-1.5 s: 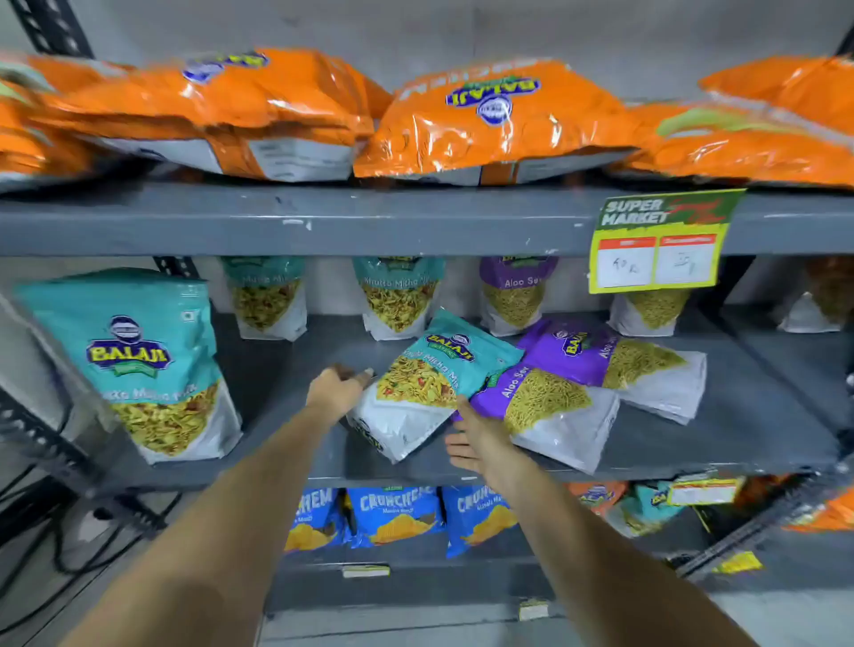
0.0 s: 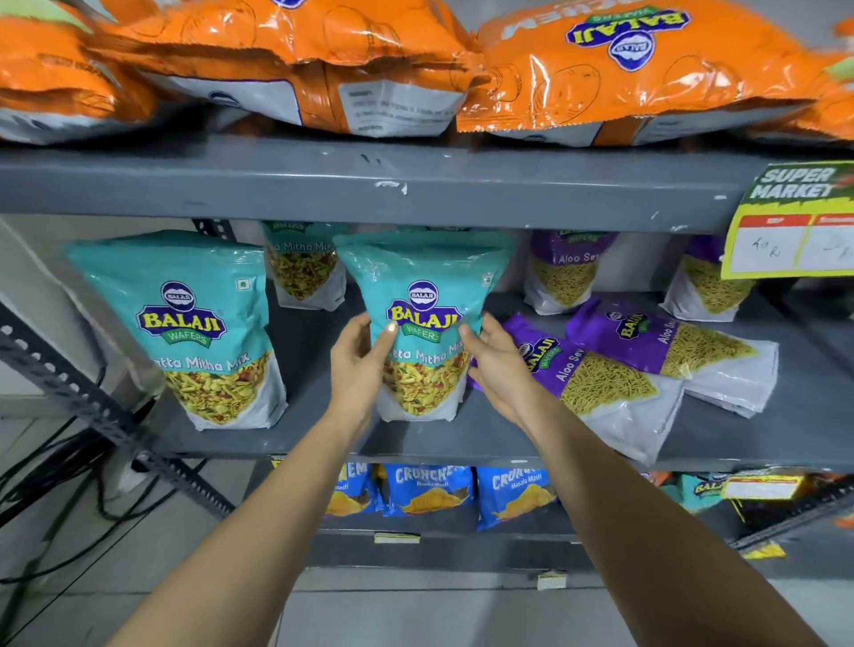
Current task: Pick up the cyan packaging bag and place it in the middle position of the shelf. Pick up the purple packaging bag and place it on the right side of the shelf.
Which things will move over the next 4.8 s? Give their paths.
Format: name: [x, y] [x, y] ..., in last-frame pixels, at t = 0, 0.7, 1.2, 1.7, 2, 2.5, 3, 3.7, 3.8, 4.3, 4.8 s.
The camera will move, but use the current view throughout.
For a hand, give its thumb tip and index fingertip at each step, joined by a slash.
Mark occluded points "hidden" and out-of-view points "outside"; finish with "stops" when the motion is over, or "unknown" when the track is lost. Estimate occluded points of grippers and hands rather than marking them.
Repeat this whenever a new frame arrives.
cyan Balaji snack bag: [424, 324] [403, 334] stops
purple Aloo Sev bag: [590, 387] [572, 383] [607, 385] [580, 323] [587, 322] stops
purple Aloo Sev bag: [678, 350] [678, 350] [678, 350] [678, 350] [660, 351] [718, 368] [781, 329] [771, 325] [788, 329] [844, 345] outside
left hand: [391, 331]/[387, 320] [562, 380]/[564, 397] [596, 405]/[600, 404] [552, 331]/[526, 320] [614, 396]/[615, 418] [735, 397]/[729, 408] [755, 374]/[742, 349] [774, 396]/[723, 361] [789, 400]/[735, 366] [826, 418]/[761, 376] [568, 388]/[505, 373]
right hand: [459, 334]/[450, 317] [609, 385]/[640, 400] [655, 438]/[651, 415] [630, 342]/[625, 318] [705, 333]/[715, 339] [776, 405]/[763, 397] [808, 379]/[816, 350] [783, 399]/[783, 364] [792, 403]/[793, 369] [831, 421]/[841, 377] [657, 395]/[669, 358]

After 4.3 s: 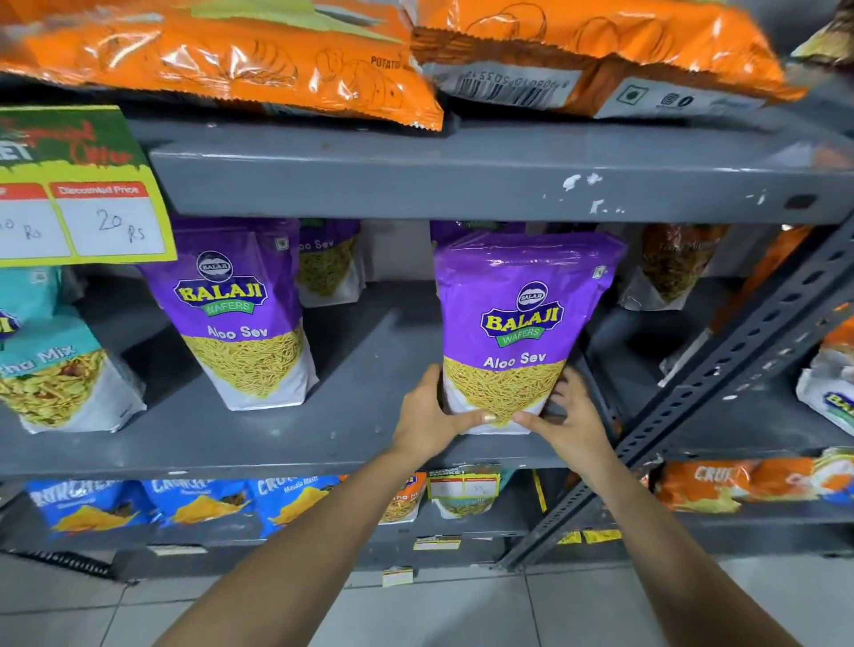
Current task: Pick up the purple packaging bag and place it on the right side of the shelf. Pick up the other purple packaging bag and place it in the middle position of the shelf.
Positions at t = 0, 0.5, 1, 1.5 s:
purple Aloo Sev bag: [235, 316] [235, 316] [280, 344] [289, 350]
left hand: [492, 415]/[459, 370] [232, 390]/[173, 375] [282, 403]/[265, 372] [210, 398]/[184, 365]
right hand: [515, 417]/[542, 369] [285, 398]/[317, 355] [294, 398]/[312, 376] [291, 412]/[337, 393]

